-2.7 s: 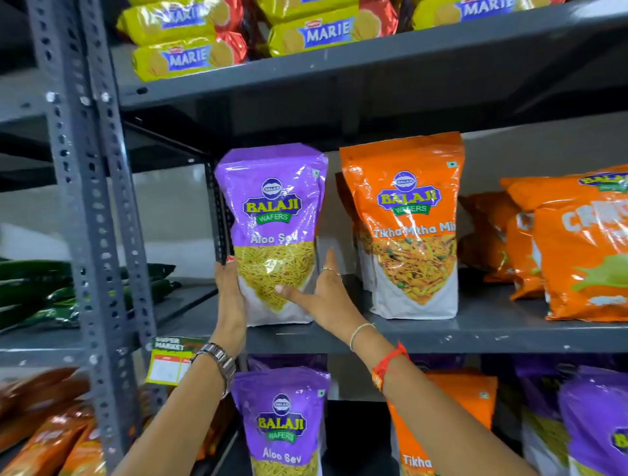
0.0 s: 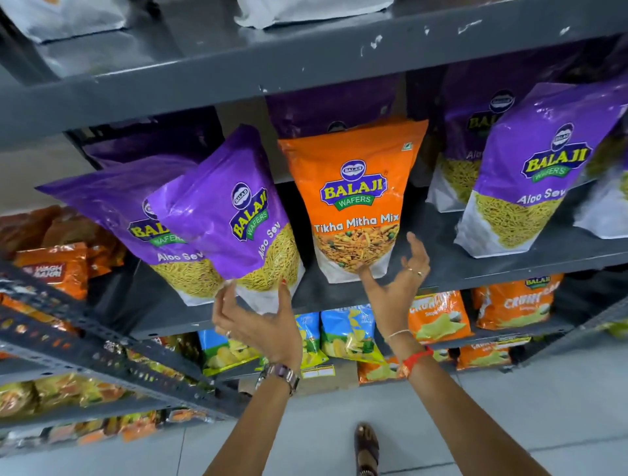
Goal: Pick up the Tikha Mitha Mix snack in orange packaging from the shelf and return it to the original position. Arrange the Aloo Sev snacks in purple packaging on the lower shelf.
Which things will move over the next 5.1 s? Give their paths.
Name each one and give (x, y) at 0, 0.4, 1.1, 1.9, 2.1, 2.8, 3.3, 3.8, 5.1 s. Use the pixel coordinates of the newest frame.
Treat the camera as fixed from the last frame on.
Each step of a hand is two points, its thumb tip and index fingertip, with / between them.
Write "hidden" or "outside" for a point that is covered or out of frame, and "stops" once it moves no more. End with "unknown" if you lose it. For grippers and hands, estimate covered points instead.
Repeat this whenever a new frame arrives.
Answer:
purple Aloo Sev pouch: (238, 224) (238, 224) (238, 224) (238, 224) (238, 224) (238, 224) (241, 237) (254, 224) (351, 198)
orange Tikha Mitha Mix pouch: (353, 201) (351, 199) (342, 209) outside outside outside outside stops
left hand: (285, 281)/(235, 281) (355, 259)/(308, 230) (322, 300)/(300, 267) outside outside outside (157, 242)/(134, 228) (246, 271)/(221, 262) (322, 218)/(330, 215)
right hand: (358, 265)/(405, 236) (358, 261)/(382, 228) (368, 307)/(388, 265) unknown

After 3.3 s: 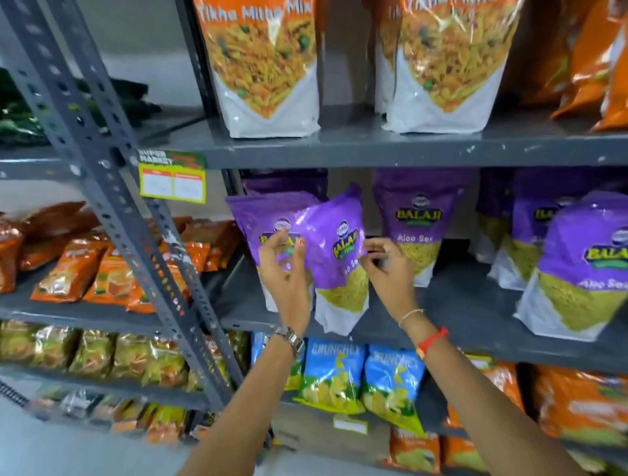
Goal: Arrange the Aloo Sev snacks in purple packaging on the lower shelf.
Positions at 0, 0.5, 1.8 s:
purple Aloo Sev pouch: (339, 257) (338, 256) (421, 253)
left hand: (299, 240)/(286, 229) (332, 286)/(311, 276) (398, 260)/(402, 261)
right hand: (359, 254)/(362, 243) (346, 279)/(356, 263) (424, 272)/(441, 279)

